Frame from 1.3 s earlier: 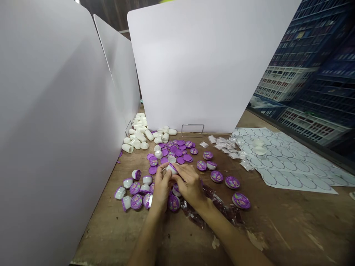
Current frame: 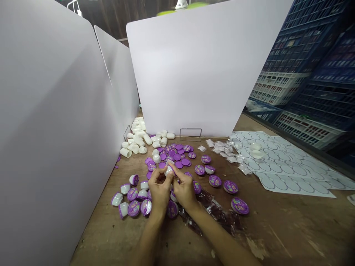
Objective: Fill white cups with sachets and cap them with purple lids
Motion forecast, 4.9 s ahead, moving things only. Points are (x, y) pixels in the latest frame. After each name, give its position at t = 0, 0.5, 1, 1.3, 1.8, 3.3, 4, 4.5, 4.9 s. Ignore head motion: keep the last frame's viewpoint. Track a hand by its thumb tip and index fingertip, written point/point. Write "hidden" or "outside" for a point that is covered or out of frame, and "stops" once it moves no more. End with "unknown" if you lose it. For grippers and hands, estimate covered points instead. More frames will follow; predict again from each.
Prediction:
white cup: (169, 171) (201, 173) (225, 175) stops
purple lid: (172, 170) (202, 171) (225, 172) stops
white cup: (157, 158) (158, 155) (165, 159) (145, 164) (149, 167) (167, 187) (162, 183) (166, 184) (163, 178)
left hand: (172, 172)/(169, 171) (164, 158)/(161, 154) (163, 156)/(162, 154) (145, 160)/(146, 161) (145, 164)/(148, 166) (168, 185)/(171, 186) (169, 180)/(166, 175) (166, 181)/(166, 169) (169, 179)/(166, 169)
right hand: (171, 175)/(166, 162) (222, 168)/(224, 158) (176, 161)/(175, 157) (152, 163)/(153, 158) (190, 143)/(191, 143) (171, 190)/(166, 195) (172, 175)/(168, 171) (172, 182)/(162, 176) (169, 178)/(164, 169)

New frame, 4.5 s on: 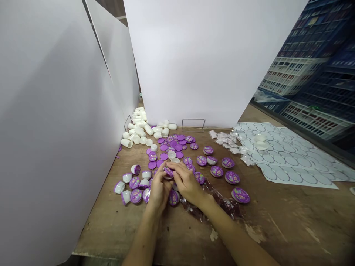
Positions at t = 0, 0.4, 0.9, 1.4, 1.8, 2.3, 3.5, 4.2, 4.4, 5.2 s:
white cup: (168, 174) (164, 168) (167, 168) (170, 167) (182, 160) (193, 153) stops
purple lid: (169, 171) (169, 166) (171, 167) (170, 165) (182, 157) (193, 150) stops
white cup: (154, 147) (154, 147) (154, 147) (154, 147) (150, 141) (158, 148) (166, 174) (161, 171) (161, 171) (164, 168)
purple lid: hidden hidden hidden hidden hidden hidden hidden (164, 156) (162, 168) (168, 165)
left hand: (167, 171)/(167, 159) (170, 169)/(167, 160) (171, 167)/(167, 167) (170, 166)/(167, 166) (160, 149)/(159, 145) (156, 142)/(159, 146) (169, 168)/(171, 170) (166, 169)/(162, 163) (169, 174)/(162, 161) (168, 168)/(162, 165)
right hand: (173, 172)/(164, 167) (171, 168)/(165, 160) (173, 173)/(164, 159) (169, 172)/(164, 162) (188, 150)/(186, 146) (227, 139)/(223, 140) (169, 174)/(165, 177) (170, 157)/(164, 155) (169, 172)/(157, 171) (167, 174)/(164, 164)

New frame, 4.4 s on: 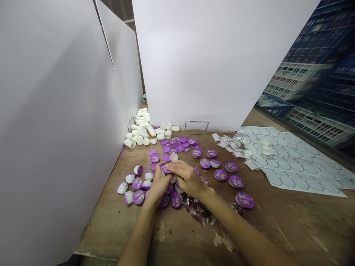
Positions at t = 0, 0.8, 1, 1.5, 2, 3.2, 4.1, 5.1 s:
white cup: (165, 172) (168, 169) (169, 168) (192, 172) (215, 187) stops
purple lid: (166, 169) (172, 166) (172, 165) (196, 174) (215, 184) stops
white cup: (154, 140) (154, 140) (154, 140) (154, 140) hidden (166, 168) (163, 170) (168, 171)
left hand: (173, 175)/(166, 162) (172, 168)/(166, 166) (172, 167)/(169, 168) (179, 162)/(181, 162) (158, 139)/(160, 139) (168, 168)/(167, 162) (166, 168)/(162, 162) (167, 164)/(167, 162)
right hand: (173, 173)/(161, 171) (171, 175)/(168, 165) (174, 171)/(168, 161) (195, 174)/(196, 168) (232, 153)/(232, 154) (208, 197)/(204, 201) (186, 164)/(186, 159) (170, 170)/(165, 165)

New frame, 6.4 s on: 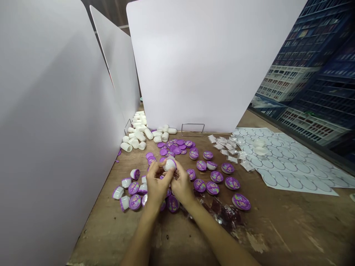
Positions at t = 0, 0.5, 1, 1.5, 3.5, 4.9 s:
white cup: (169, 166) (177, 152) hidden hidden hidden hidden
purple lid: (172, 160) (180, 151) hidden hidden hidden hidden
white cup: (171, 160) (171, 160) (171, 160) (176, 159) (173, 177) (170, 166)
left hand: (172, 169)/(168, 166) (162, 149)/(160, 152) (146, 146)/(144, 148) (175, 164)/(176, 160) (174, 172)/(176, 171) (168, 165)/(161, 162)
right hand: (167, 173)/(168, 157) (180, 157)/(176, 150) (193, 145)/(192, 145) unknown

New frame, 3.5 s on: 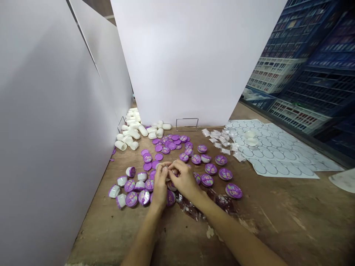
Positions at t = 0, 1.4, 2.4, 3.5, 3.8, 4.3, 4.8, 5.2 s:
white cup: (167, 172) (163, 161) (172, 145) (172, 154) (166, 154) (165, 156) hidden hidden
purple lid: hidden (165, 158) (176, 143) (174, 151) (167, 151) (165, 152) hidden hidden
left hand: (168, 167)/(171, 166) (162, 160)/(155, 158) (155, 146)/(152, 144) (171, 154)/(168, 154) (163, 152)/(162, 156) (162, 151)/(167, 154) (139, 141)/(138, 141) (134, 144)/(132, 142)
right hand: (169, 170)/(168, 173) (167, 165)/(159, 155) (175, 146)/(174, 139) (172, 157)/(169, 145) (166, 158)/(163, 147) (165, 158)/(166, 156) (194, 138)/(192, 133) (195, 144)/(193, 137)

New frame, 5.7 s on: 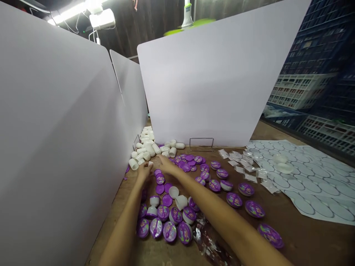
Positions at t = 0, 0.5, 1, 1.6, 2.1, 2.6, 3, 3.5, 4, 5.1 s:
white cup: (150, 164) (165, 173) (186, 187) (178, 200) (176, 202) (154, 201) (160, 198) (174, 197) (177, 192) (182, 194)
purple lid: hidden hidden hidden hidden hidden hidden (162, 194) (173, 192) (180, 190) (184, 190)
white sachet: hidden hidden (197, 190) (178, 200) hidden hidden hidden hidden hidden hidden
brown sachet: hidden hidden hidden hidden (179, 203) (155, 203) hidden hidden hidden hidden
left hand: (153, 163)/(150, 167) (164, 169)/(165, 168) (188, 183)/(185, 178) (180, 196)/(179, 191) (176, 198)/(177, 196) (156, 196)/(155, 191) (165, 191)/(161, 185) (178, 195)/(172, 182) (179, 195)/(173, 192) (185, 196)/(179, 195)

